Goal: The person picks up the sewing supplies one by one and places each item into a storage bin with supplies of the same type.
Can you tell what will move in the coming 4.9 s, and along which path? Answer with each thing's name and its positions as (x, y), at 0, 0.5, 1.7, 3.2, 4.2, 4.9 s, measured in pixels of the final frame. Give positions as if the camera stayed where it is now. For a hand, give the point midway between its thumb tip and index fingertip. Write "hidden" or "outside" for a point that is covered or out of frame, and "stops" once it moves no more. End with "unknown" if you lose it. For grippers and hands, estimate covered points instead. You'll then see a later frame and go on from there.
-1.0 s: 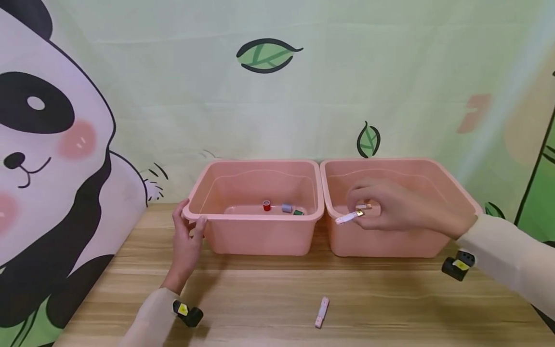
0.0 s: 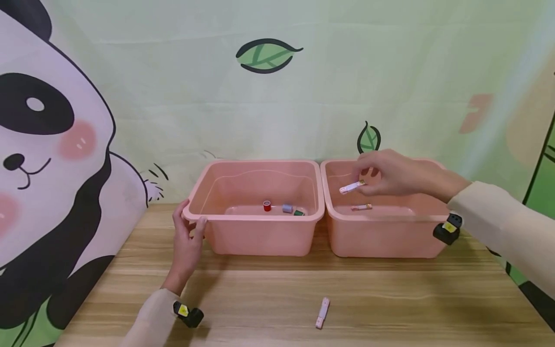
pale pink clip with gold tip: (351, 187) (352, 178) (348, 171) hidden hidden hidden
right hand: (347, 187) (347, 178) (343, 173) (340, 167) (342, 170) (335, 180)

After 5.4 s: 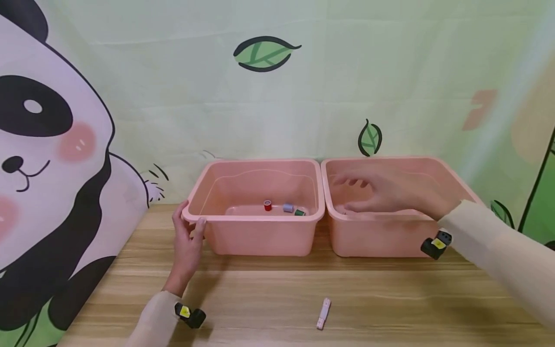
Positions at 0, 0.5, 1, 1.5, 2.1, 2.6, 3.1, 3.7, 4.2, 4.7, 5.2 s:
right hand: (327, 195) (326, 214) (317, 242) (312, 257) (306, 275) (310, 289) (312, 296) (316, 299) unknown

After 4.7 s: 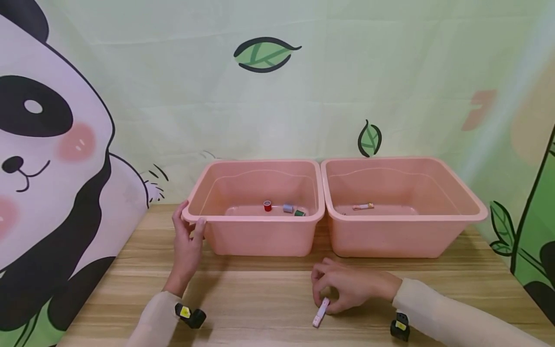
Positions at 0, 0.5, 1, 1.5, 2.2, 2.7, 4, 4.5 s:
pale pink patterned clip: (321, 312) (320, 307) (319, 298) (316, 289) (314, 278) (313, 268) (345, 174) (357, 164)
right hand: (316, 298) (316, 296) (317, 287) (315, 278) (312, 268) (311, 259) (341, 175) (351, 168)

